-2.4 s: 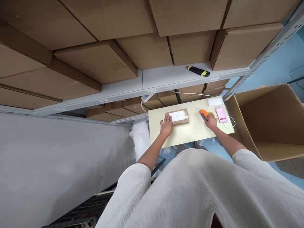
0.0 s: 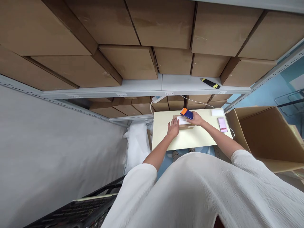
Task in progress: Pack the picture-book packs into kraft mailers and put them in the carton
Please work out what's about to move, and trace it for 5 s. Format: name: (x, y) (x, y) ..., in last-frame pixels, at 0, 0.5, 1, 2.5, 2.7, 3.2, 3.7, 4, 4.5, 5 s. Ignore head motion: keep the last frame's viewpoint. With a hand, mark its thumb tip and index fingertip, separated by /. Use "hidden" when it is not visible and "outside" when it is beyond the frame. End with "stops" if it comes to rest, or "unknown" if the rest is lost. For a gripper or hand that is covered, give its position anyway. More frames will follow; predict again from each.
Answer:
orange and blue tape dispenser: (188, 114) (193, 116) hidden (191, 117) (190, 118) (186, 118) (189, 116) stops
left hand: (178, 126)/(179, 120) (178, 126)/(179, 120) (183, 116)/(185, 113) (184, 116)/(180, 113) (181, 117)/(177, 114) (176, 117)/(171, 116) (165, 118)/(160, 117) (165, 120)/(159, 119) (171, 122)/(166, 121) (173, 123)/(169, 122)
right hand: (187, 119)/(189, 115) (191, 121)/(195, 117) unknown

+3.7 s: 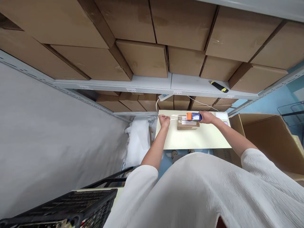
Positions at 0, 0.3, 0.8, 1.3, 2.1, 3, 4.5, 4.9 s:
orange and blue tape dispenser: (194, 117) (194, 117) (195, 117) (196, 117) (194, 118) (209, 122) (212, 125) (212, 125)
left hand: (170, 117)/(165, 115) (170, 119)/(165, 117) (175, 122)/(170, 120) (177, 122)/(173, 121) (181, 125)/(182, 116) stops
right hand: (196, 122)/(198, 117) (197, 122)/(198, 117) (199, 122)/(199, 117) (199, 122)/(199, 118) (198, 124)/(198, 119) (217, 125)/(214, 121) (211, 125)/(213, 127) (215, 126)/(216, 127)

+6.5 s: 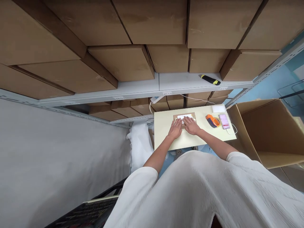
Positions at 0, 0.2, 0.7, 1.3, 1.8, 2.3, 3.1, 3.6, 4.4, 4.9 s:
white adhesive label: (219, 108) (219, 108) (219, 108) (219, 108) (219, 108) (218, 107) (220, 106) (222, 104) (224, 103) (225, 103)
left hand: (180, 128)/(182, 120) (179, 131)/(181, 120) (179, 132)/(181, 120) (189, 125)/(189, 115) (211, 120)/(211, 115) (213, 119)/(214, 115) (218, 110)/(214, 105) (219, 109)/(215, 104) (219, 109)/(218, 105) (221, 109)/(220, 105)
right hand: (186, 126)/(183, 119) (187, 129)/(185, 119) (193, 129)/(192, 118) (221, 119)/(222, 117) (225, 113)/(224, 111) (221, 110)/(221, 109) (221, 109)/(218, 109) (219, 107)/(218, 109) (220, 106)/(220, 108) (221, 107)/(220, 109)

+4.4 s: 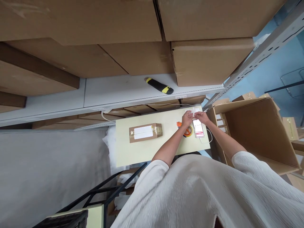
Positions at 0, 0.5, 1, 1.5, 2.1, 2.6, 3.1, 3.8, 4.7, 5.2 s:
white adhesive label: (196, 112) (196, 112) (196, 111) (194, 112) (189, 112) (179, 115) (159, 126) (136, 141) (139, 137) (140, 137)
left hand: (193, 117)/(192, 112) (195, 117)/(194, 111) (195, 118)/(194, 111) (189, 116)/(189, 110) (181, 115)/(179, 110) (177, 117)/(174, 111) (155, 128)/(149, 123) (132, 137)/(130, 132) (136, 137)/(137, 128) (137, 143)/(141, 135)
right hand: (192, 115)/(194, 115) (193, 117)/(194, 116) (192, 116)/(194, 116) (200, 114)/(200, 114) (209, 114)/(208, 114) (201, 115)/(202, 112) (171, 125)/(172, 123) (150, 135)/(152, 131) (154, 132)/(153, 129) (152, 142)/(154, 129)

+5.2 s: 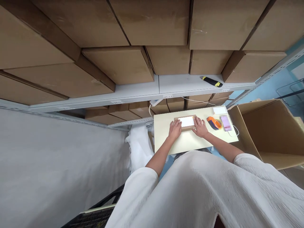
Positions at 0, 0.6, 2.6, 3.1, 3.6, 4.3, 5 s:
small kraft mailer box: (186, 123) (193, 123) (267, 142) (258, 143) (248, 144) (244, 149) (244, 148)
white adhesive label: (187, 122) (193, 122) (266, 142) (258, 143) (249, 143) (245, 148) (244, 148)
left hand: (181, 128)/(183, 122) (190, 131)/(193, 118) (265, 142)/(268, 138) (252, 142)/(253, 138) (242, 139)/(240, 136) (236, 142)/(236, 142) (237, 142)/(237, 142)
right hand: (192, 129)/(193, 119) (197, 131)/(200, 118) (268, 144)/(271, 145) (254, 139)/(264, 148) (245, 140)/(255, 146) (241, 146)/(251, 151) (235, 147)/(240, 150)

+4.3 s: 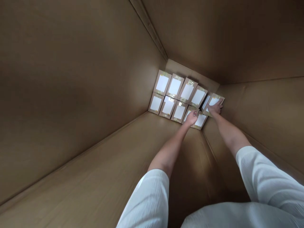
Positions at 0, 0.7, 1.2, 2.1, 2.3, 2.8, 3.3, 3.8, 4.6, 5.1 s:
orange and blue tape dispenser: (112, 227) (112, 227) (112, 227) (112, 227) (112, 227) outside outside hidden hidden hidden
left hand: (197, 117)/(197, 111) (197, 118)/(197, 113) (194, 114)/(194, 109) (207, 178)/(213, 167) outside outside outside outside outside outside
right hand: (207, 105)/(222, 100) (201, 116)/(210, 108) (199, 111)/(202, 108) (220, 152)/(213, 147) (212, 210)/(199, 200) outside outside unknown

